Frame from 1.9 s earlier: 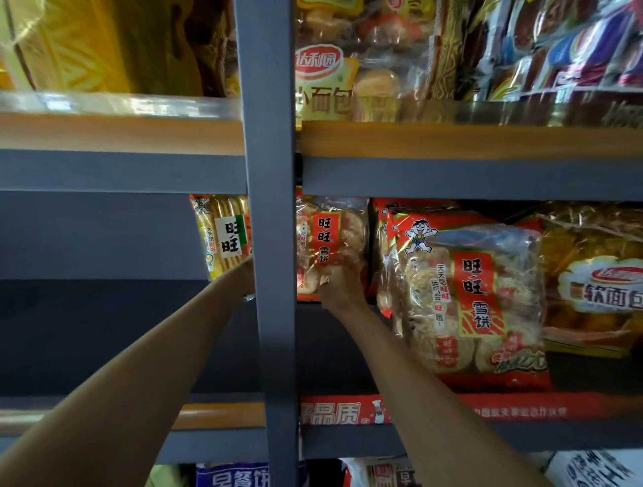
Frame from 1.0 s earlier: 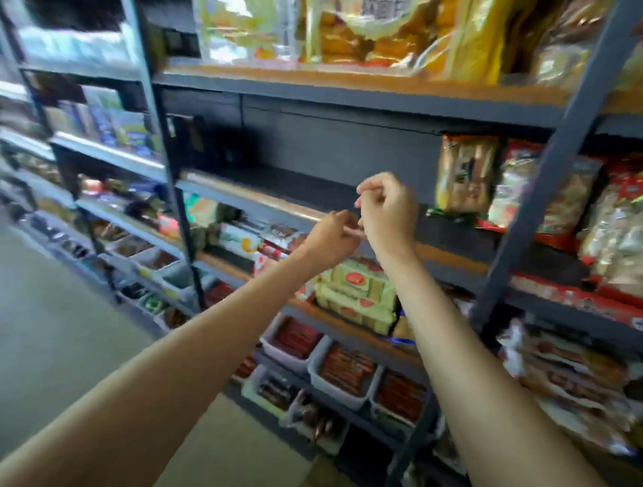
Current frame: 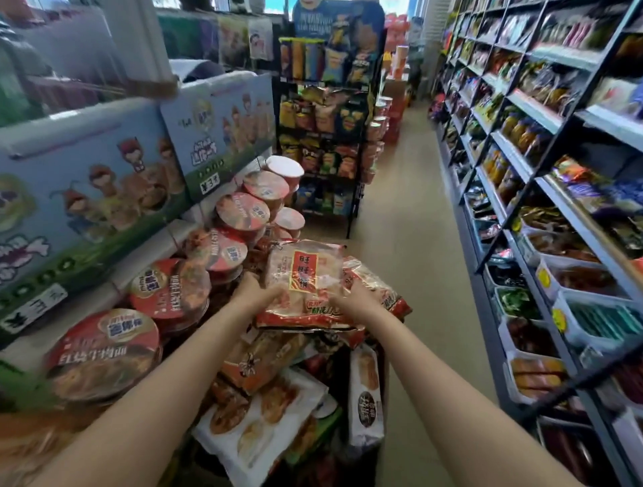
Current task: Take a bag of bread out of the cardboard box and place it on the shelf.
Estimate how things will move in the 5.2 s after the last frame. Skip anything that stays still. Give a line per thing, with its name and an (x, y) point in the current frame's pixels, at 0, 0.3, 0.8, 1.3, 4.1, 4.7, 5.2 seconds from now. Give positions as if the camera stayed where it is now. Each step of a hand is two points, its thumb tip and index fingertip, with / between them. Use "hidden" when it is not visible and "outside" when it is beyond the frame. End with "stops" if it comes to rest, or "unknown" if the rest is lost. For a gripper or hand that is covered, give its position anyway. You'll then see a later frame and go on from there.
red rice cracker bag: (303, 284) (318, 289) (560, 320) hidden hidden hidden hidden
left hand: (285, 287)/(255, 276) (298, 276)/(285, 285) (471, 309)/(468, 274) unknown
right hand: (329, 295)/(343, 283) (336, 307)/(346, 306) (589, 335)/(576, 330) unknown

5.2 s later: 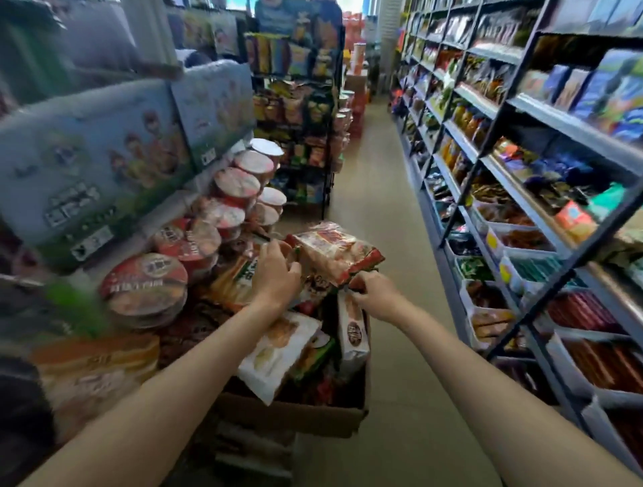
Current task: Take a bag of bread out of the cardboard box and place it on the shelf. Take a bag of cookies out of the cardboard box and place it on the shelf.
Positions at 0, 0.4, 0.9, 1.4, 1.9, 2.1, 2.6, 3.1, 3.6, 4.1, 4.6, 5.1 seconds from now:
red rice cracker bag: (335, 251) (327, 248) (334, 250) (414, 206) outside hidden hidden hidden hidden hidden hidden hidden
left hand: (294, 257)/(287, 251) (280, 245)/(275, 243) (333, 259)/(324, 265) (390, 226)/(371, 186) outside unknown
right hand: (350, 290)/(351, 283) (331, 233)/(339, 231) (361, 248)/(370, 248) (428, 215)/(431, 228) outside unknown

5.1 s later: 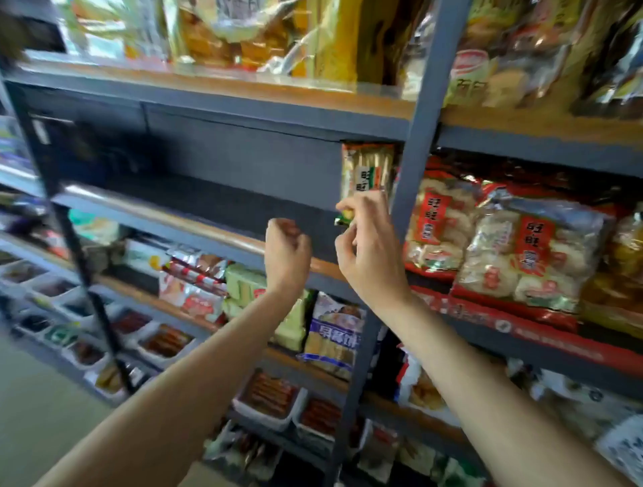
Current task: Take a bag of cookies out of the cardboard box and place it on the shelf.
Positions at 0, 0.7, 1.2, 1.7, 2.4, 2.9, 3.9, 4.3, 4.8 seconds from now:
yellow rice cracker stick bag: hidden hidden hidden hidden outside (206, 203) (348, 183) (357, 187) (356, 180)
right hand: (350, 226)/(339, 205) outside unknown

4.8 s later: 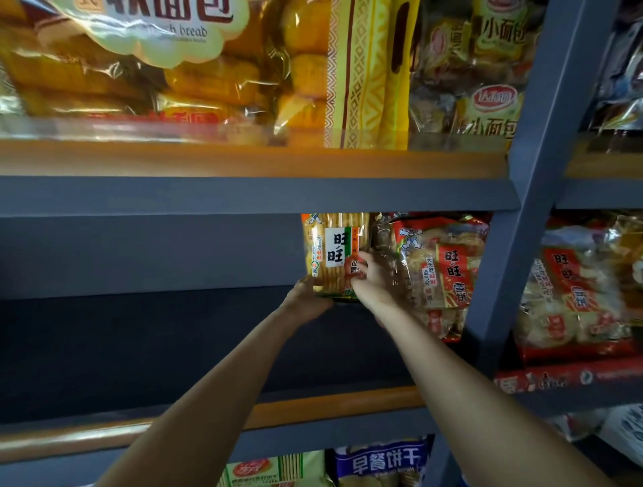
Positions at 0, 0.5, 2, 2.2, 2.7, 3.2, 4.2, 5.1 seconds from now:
yellow rice cracker stick bag: (338, 251) (351, 257) hidden hidden hidden (396, 297) hidden hidden
yellow rice cracker stick bag: hidden hidden hidden hidden hidden outside (354, 272) (352, 262)
left hand: (333, 303)/(326, 279) (316, 287)/(313, 276) unknown

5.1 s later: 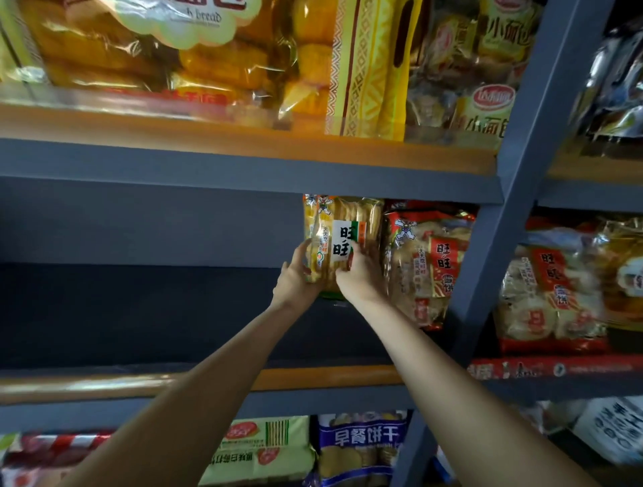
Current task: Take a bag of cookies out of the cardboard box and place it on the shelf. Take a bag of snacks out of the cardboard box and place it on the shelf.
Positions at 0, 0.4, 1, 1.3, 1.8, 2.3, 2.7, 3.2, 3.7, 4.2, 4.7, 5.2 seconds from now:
yellow rice cracker stick bag: (348, 246) (344, 269) hidden hidden hidden hidden hidden hidden hidden hidden hidden hidden
teal bear biscuit packet: hidden hidden hidden hidden hidden hidden outside outside outside (15, 233) (21, 230) outside
left hand: (330, 277)/(309, 238) (116, 381)/(94, 353) unknown
right hand: (340, 268)/(351, 235) (185, 344)/(164, 325) unknown

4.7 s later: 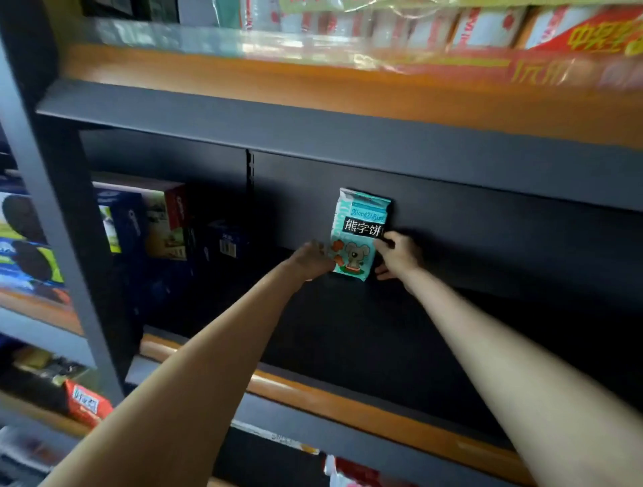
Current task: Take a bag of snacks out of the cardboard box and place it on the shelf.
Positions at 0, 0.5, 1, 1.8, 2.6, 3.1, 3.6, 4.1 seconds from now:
teal bear biscuit packet: (359, 233) (410, 271) hidden hidden hidden hidden hidden hidden
left hand: (331, 262)/(329, 258) (308, 321)/(299, 309) unknown
right hand: (373, 240)/(378, 235) (367, 317)/(355, 322) unknown

